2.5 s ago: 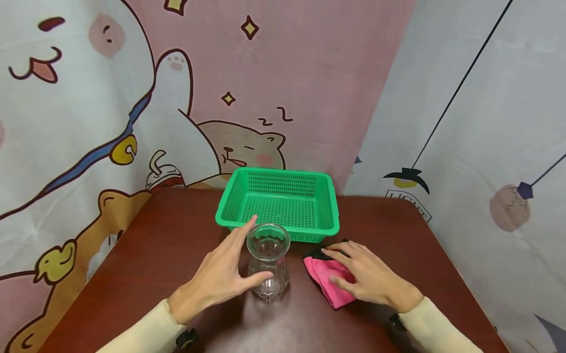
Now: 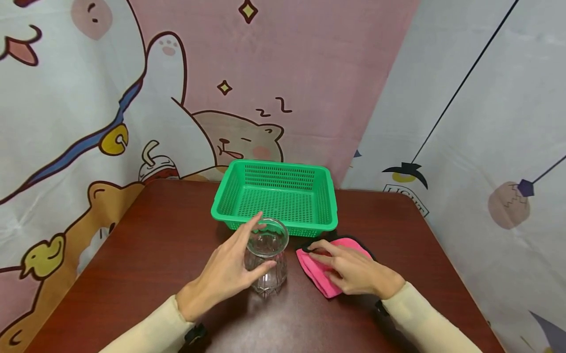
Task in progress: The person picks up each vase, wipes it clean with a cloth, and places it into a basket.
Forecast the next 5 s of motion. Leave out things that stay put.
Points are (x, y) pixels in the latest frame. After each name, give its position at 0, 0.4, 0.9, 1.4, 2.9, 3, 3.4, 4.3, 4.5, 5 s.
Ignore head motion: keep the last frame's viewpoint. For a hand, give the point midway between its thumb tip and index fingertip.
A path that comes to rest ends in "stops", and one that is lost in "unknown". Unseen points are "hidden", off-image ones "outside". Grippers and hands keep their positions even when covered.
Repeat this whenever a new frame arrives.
pink and black cloth: (334, 266) (333, 266) (332, 266) (329, 268) (322, 260) (319, 260) (309, 261) (300, 264) (300, 266) (305, 268)
right hand: (323, 265) (323, 270) (323, 273) (321, 274) (315, 253) (312, 251) (303, 245) (294, 256) (294, 258) (297, 265)

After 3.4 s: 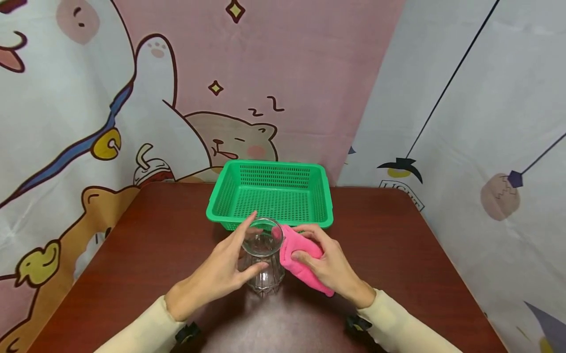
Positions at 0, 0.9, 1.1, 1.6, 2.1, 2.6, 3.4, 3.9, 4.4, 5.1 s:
pink and black cloth: (303, 259) (295, 262) (295, 264) (300, 267) (303, 271) (301, 271) (297, 259) (299, 258) (296, 260) (299, 265)
right hand: (298, 244) (289, 254) (289, 257) (292, 263) (296, 270) (292, 265) (290, 250) (293, 248) (290, 253) (291, 261)

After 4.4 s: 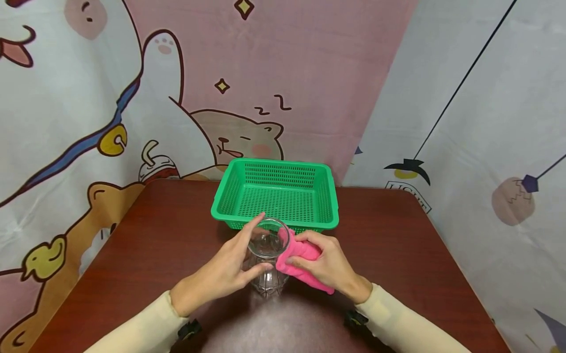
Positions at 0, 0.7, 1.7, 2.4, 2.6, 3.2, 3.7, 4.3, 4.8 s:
pink and black cloth: (302, 261) (304, 265) (307, 271) (305, 268) (305, 265) stops
right hand: (295, 253) (296, 262) (301, 272) (297, 264) (295, 262) (295, 253) (299, 250) (298, 252) (296, 255)

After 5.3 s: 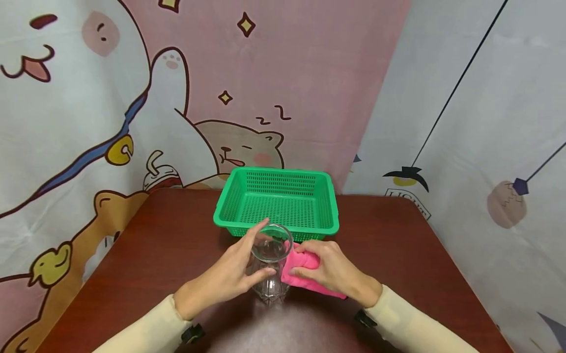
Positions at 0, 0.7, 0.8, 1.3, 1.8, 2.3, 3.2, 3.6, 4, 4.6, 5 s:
pink and black cloth: (306, 270) (310, 277) (311, 278) (312, 281) (312, 280) (312, 281) (310, 275) (308, 269) (306, 265) (308, 260) (308, 260)
right hand: (298, 266) (302, 276) (304, 280) (305, 281) (306, 284) (304, 282) (301, 273) (298, 261) (297, 256) (302, 248) (301, 249)

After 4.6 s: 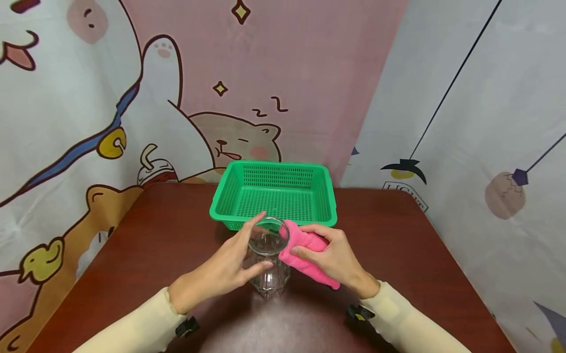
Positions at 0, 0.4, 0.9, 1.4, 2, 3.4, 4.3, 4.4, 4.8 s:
pink and black cloth: (306, 254) (306, 254) (304, 256) (304, 261) (307, 267) (310, 274) (305, 261) stops
right hand: (300, 242) (299, 243) (296, 247) (295, 253) (299, 266) (300, 275) (294, 252) stops

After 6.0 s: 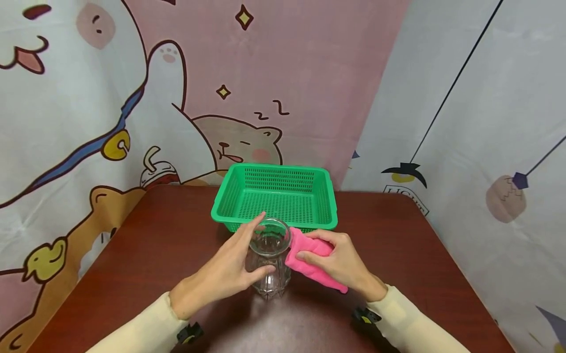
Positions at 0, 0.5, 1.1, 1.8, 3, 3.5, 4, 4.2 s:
pink and black cloth: (313, 260) (318, 259) (319, 260) (319, 260) (313, 261) (307, 259) (301, 258) (300, 260)
left hand: (277, 240) (273, 239) (273, 251) (270, 247) (275, 237) stops
right hand: (306, 249) (312, 248) (312, 250) (312, 250) (305, 252) (300, 247) (294, 249) (292, 252)

